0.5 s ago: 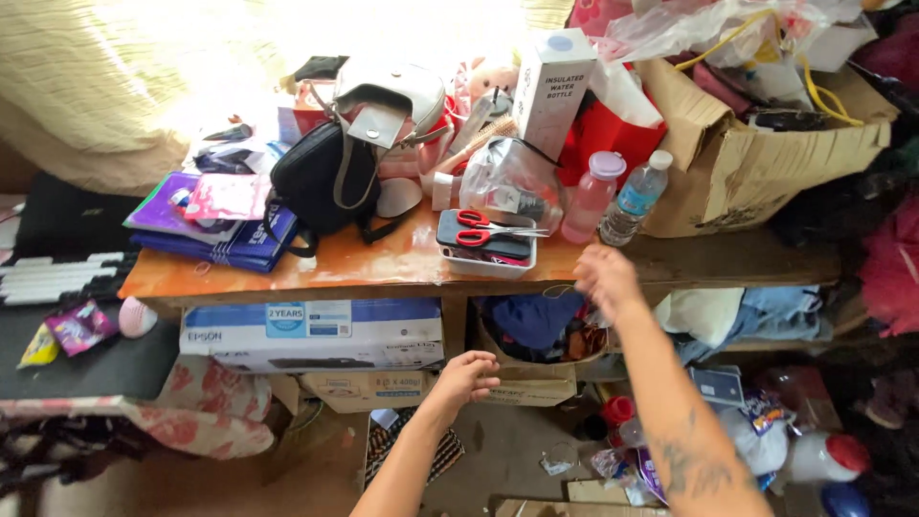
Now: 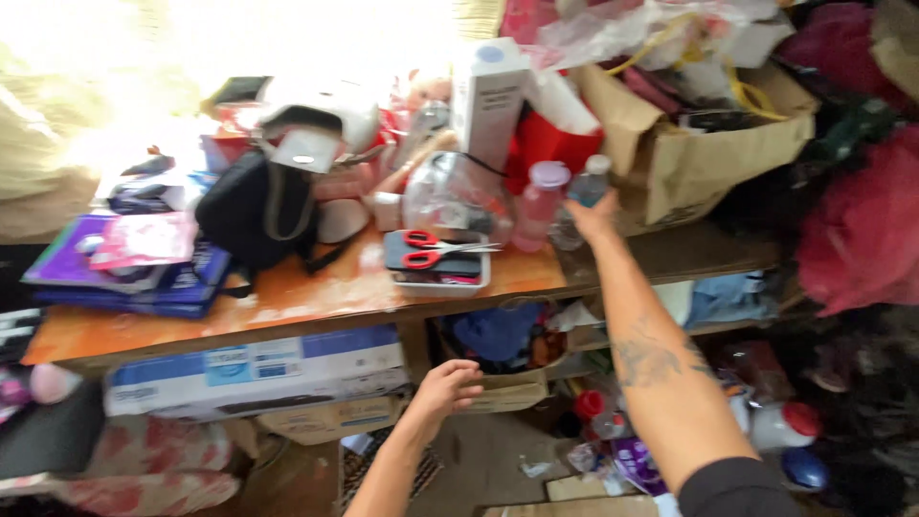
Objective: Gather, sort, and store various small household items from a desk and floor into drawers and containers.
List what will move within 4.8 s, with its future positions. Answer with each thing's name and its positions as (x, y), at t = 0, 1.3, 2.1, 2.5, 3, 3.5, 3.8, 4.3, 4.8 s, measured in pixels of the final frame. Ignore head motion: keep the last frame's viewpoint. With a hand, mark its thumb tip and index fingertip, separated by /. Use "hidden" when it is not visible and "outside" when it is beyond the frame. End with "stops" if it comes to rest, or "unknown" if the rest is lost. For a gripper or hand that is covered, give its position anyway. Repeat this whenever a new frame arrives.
clear water bottle with blue label: (582, 203) (728, 403) (623, 461) (617, 454) (612, 458) (608, 452) (608, 452) hidden hidden
pink bottle with lilac lid: (538, 207) (671, 301) (573, 444) (576, 440) (572, 440) (560, 440) (560, 440) (560, 440) hidden
left hand: (472, 370)/(479, 368) (692, 310)/(682, 289) (585, 451)/(576, 433) (586, 446)/(578, 427) (583, 449)/(571, 429) (572, 463)/(561, 447) (584, 464)/(570, 448) (507, 441)/(500, 427) (383, 397)/(383, 388)
right hand: (574, 201)/(604, 185) (714, 410)/(736, 392) (615, 463)/(634, 455) (608, 453)/(623, 450) (596, 464)/(622, 467) (592, 467)/(600, 460) (600, 461)/(612, 445) (558, 418)/(553, 398) (411, 388)/(411, 378)

